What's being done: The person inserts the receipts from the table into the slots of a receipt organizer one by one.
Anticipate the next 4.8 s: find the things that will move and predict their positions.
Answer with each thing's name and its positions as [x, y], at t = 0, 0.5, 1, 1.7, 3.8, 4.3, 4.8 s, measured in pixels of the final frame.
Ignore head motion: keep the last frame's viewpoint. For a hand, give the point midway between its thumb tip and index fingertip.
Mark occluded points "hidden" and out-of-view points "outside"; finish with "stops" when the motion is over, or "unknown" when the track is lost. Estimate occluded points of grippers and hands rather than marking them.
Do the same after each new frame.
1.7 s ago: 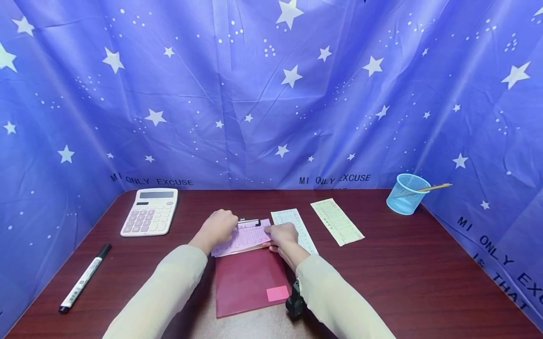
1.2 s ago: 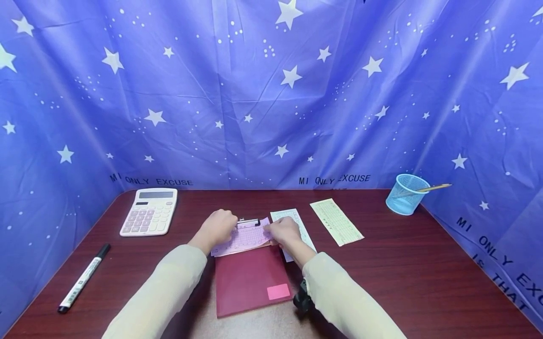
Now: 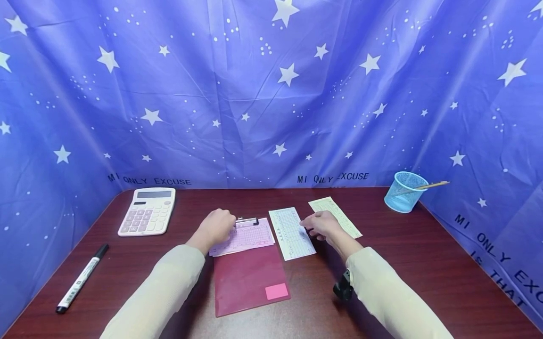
pale blue receipt: [291, 233] [291, 233] [290, 233] [294, 231] [303, 227] [303, 225] [300, 219]
right hand: [307, 225] [313, 237] [309, 246] [310, 249] [325, 234] [329, 228] [326, 218]

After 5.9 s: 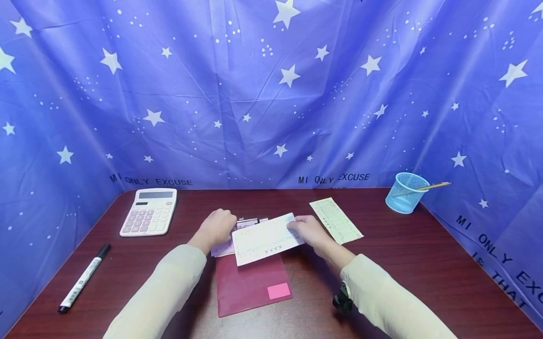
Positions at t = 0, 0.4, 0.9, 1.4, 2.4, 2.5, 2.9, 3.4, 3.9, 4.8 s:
pale blue receipt: [266, 239] [256, 247] [243, 243] [242, 240] [243, 237] [243, 237] [245, 237] [246, 237] [251, 239] [251, 239]
right hand: [291, 228] [280, 232] [270, 234] [269, 234] [268, 230] [268, 230] [270, 231] [272, 227] [279, 224] [332, 213]

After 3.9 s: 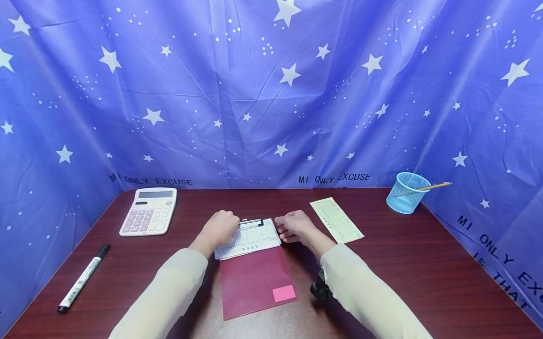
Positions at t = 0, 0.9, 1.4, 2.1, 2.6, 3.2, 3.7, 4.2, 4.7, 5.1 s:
pale yellow receipt: [337, 220] [337, 220] [337, 220] [337, 221] [336, 220] [337, 219] [338, 219] [341, 208] [335, 205] [323, 206]
right hand: [280, 224] [333, 213] [354, 224] [352, 231] [351, 232] [353, 232] [359, 226] [362, 211] [358, 207] [345, 204]

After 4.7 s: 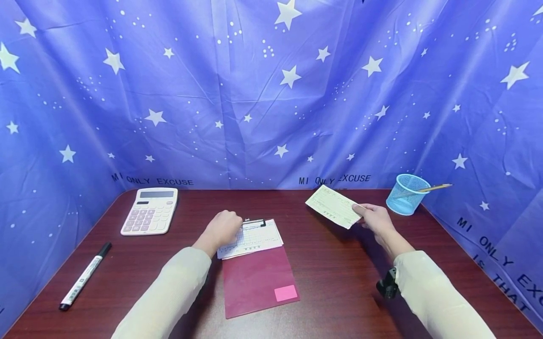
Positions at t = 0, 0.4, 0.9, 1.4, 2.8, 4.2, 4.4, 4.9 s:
pale yellow receipt: [334, 206] [323, 207] [298, 222] [278, 239] [259, 244] [249, 239] stops
right hand: [358, 208] [345, 205] [317, 216] [293, 227] [282, 233] [274, 233] stops

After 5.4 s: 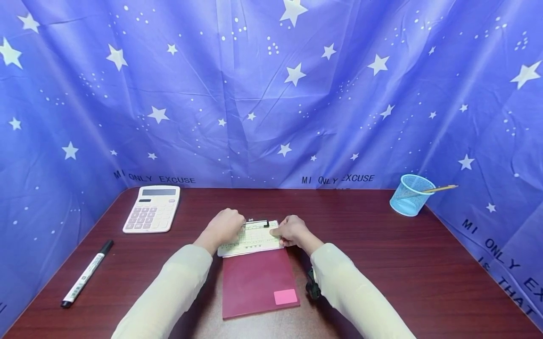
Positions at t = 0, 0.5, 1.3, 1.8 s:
dark red clipboard: [257, 268] [265, 268] [278, 263] [280, 261]
pale yellow receipt: [250, 238] [260, 238] [276, 235] [278, 234]
left hand: [241, 231] [250, 231] [264, 225] [270, 222]
right hand: [278, 234] [287, 234] [300, 234] [303, 234]

